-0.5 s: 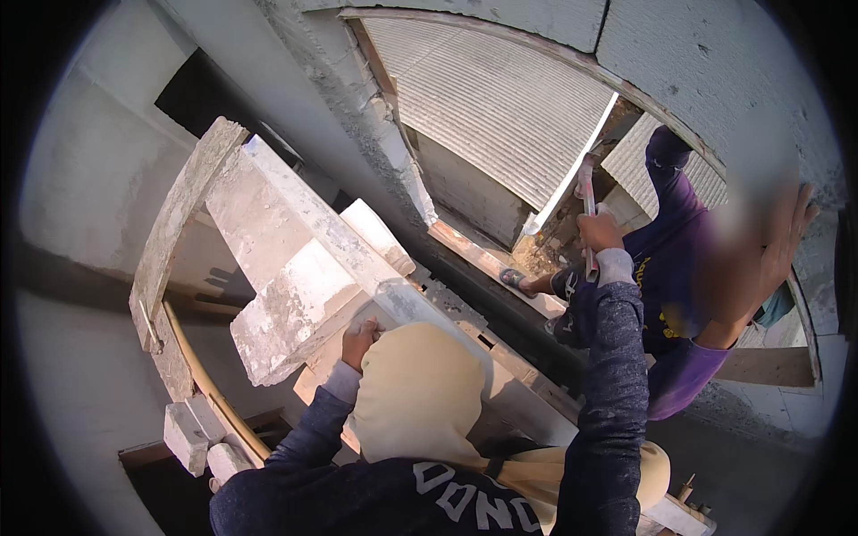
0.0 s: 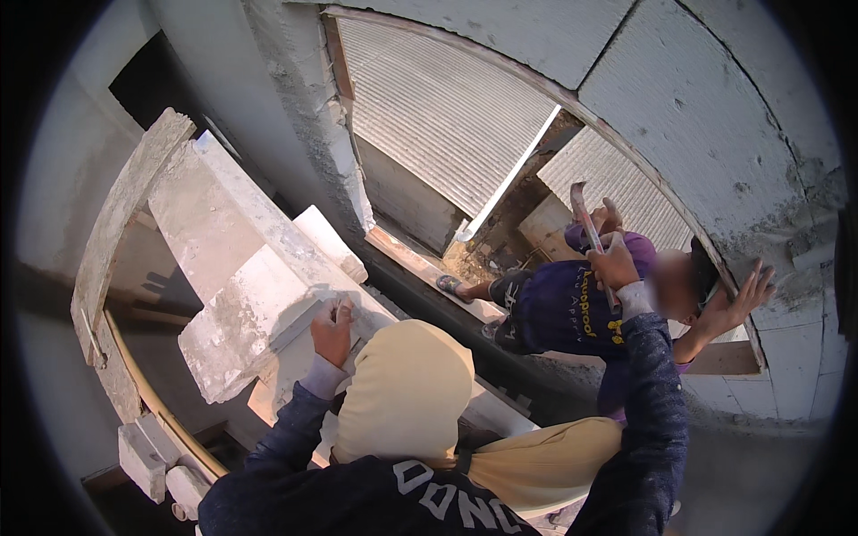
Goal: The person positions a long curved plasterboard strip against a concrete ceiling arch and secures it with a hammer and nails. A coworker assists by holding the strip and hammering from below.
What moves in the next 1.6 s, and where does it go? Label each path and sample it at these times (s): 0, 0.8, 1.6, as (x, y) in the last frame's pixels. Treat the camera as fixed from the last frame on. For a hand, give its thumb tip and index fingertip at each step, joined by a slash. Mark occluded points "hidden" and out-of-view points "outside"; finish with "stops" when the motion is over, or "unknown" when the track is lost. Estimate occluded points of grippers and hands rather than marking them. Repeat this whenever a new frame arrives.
claw hammer with reddish metal handle: (591, 233) (531, 235) hidden
left hand: (346, 303)/(351, 307) (339, 297)/(349, 309) (372, 256)/(379, 269)
right hand: (593, 252)/(602, 243) (560, 300)/(570, 274) (580, 461)/(555, 458)

